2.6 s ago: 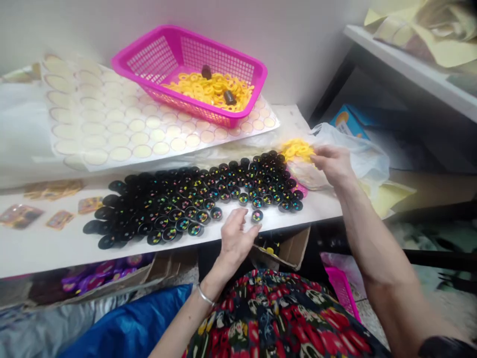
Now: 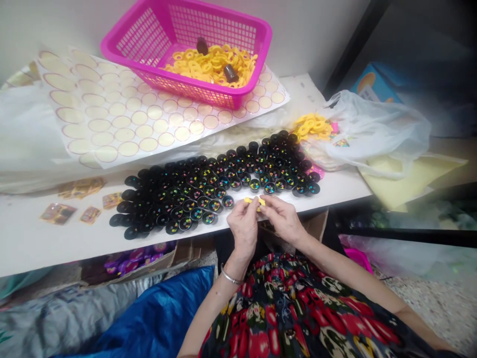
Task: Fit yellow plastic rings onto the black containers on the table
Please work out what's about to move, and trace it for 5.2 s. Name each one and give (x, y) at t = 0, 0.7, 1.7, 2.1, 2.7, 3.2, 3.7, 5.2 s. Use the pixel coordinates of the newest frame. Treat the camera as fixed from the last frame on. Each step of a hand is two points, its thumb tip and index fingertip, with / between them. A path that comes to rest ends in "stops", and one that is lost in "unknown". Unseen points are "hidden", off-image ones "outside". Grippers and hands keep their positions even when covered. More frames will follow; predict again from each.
black container with colored beads: hidden hidden hidden (262, 221) (256, 209) hidden hidden hidden
yellow plastic ring: (258, 202) (258, 206) (257, 206) (267, 217) (260, 205) (259, 198) (261, 202) (257, 202)
left hand: (257, 201)/(258, 205) (258, 200)/(258, 205) (259, 201)/(259, 209) (282, 225)/(275, 214) (261, 210)/(263, 204) (259, 206)/(261, 199) (264, 208)/(263, 202) (259, 213)/(260, 201)
right hand: (262, 207)/(256, 199) (261, 198)/(258, 208) (258, 197)/(256, 204) (271, 212)/(267, 215) (261, 211)/(260, 207) (261, 206)/(259, 204) (263, 208)/(257, 204) (261, 209)/(258, 208)

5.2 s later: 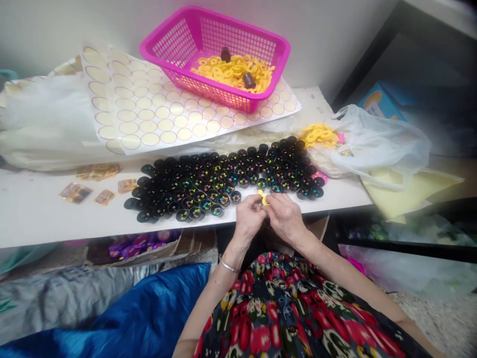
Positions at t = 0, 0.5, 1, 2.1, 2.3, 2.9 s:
black container with colored beads: hidden hidden hidden (282, 227) (287, 235) (298, 244)
yellow plastic ring: (264, 199) (268, 202) (266, 202) (287, 224) (292, 233) (303, 245)
left hand: (265, 210)/(266, 199) (266, 196)/(269, 203) (266, 197)/(268, 203) (297, 236)/(295, 218) (293, 240)/(302, 233) (304, 250)/(312, 252)
right hand: (267, 205)/(264, 204) (266, 209)/(264, 198) (269, 197)/(265, 199) (297, 206)/(288, 216) (300, 221)/(287, 224) (305, 256)/(295, 234)

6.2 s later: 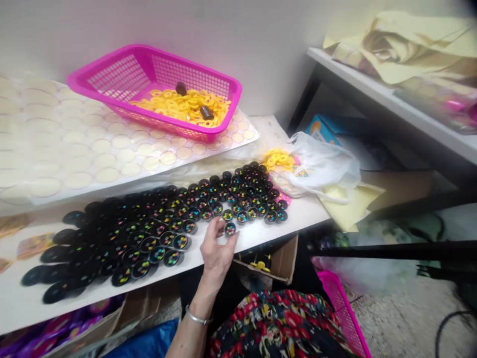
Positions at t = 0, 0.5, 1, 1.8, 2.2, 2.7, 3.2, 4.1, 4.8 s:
black container with colored beads: (230, 229) (228, 231) (229, 230) (229, 232) (228, 239) stops
left hand: (235, 231)/(219, 217) (234, 235)/(224, 222) (235, 234)/(226, 223) (235, 234)/(228, 226) (237, 241)/(231, 233) stops

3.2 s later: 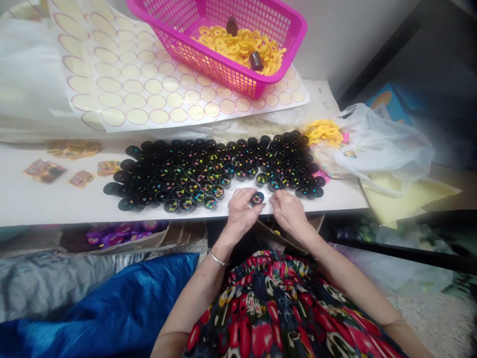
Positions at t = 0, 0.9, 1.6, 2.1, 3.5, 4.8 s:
yellow plastic ring: hidden hidden hidden hidden (290, 169) (261, 198)
left hand: (263, 203)/(260, 194) (263, 204)/(263, 198) (263, 202)/(261, 196) (263, 200)/(260, 192) (265, 206)/(260, 191) (260, 193)/(254, 192)
right hand: (274, 199)/(272, 205) (269, 201)/(263, 203) (281, 186)/(277, 189) (337, 127)/(336, 130) (294, 174)/(294, 169) (261, 202)/(257, 198)

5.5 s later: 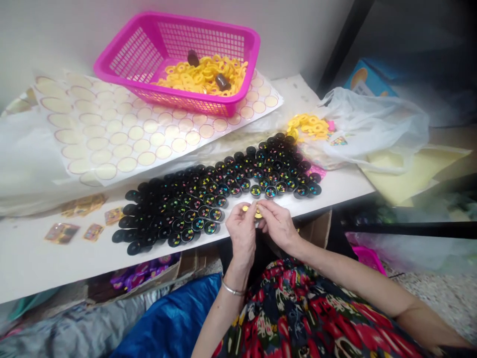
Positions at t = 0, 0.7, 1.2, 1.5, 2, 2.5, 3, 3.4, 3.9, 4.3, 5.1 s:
black container with colored beads: hidden hidden hidden hidden hidden (298, 256) (303, 265) (292, 236) hidden hidden hidden
yellow plastic ring: hidden hidden hidden hidden hidden (308, 259) (310, 266) (301, 238) hidden hidden hidden
black container with colored beads: (254, 217) (255, 218) (273, 235) (281, 245) (287, 247) hidden hidden hidden hidden hidden hidden
yellow plastic ring: (255, 213) (258, 212) (281, 230) (290, 245) (297, 249) hidden hidden hidden hidden hidden hidden
black container with colored beads: (256, 191) (256, 191) (256, 191) (256, 191) (256, 191) (256, 191) (256, 191) (256, 191) (253, 188) (250, 196) (252, 202)
left hand: (256, 205)/(252, 207) (253, 217)/(248, 209) (281, 238)/(280, 223) (288, 254)/(290, 238) (294, 257)/(304, 246) (303, 264)/(314, 253) (301, 266)/(315, 262) (281, 243)/(295, 231) (259, 193)/(249, 184) (256, 196)/(249, 190) (258, 206)/(249, 197)
right hand: (258, 207)/(252, 206) (259, 211)/(256, 210) (282, 208)/(279, 221) (286, 230)/(277, 234) (302, 264)/(283, 240) (319, 281)/(283, 240) (313, 292)/(287, 253) (291, 247)/(284, 227) (333, 179)/(329, 183) (331, 147)/(327, 152) (324, 181)/(321, 185)

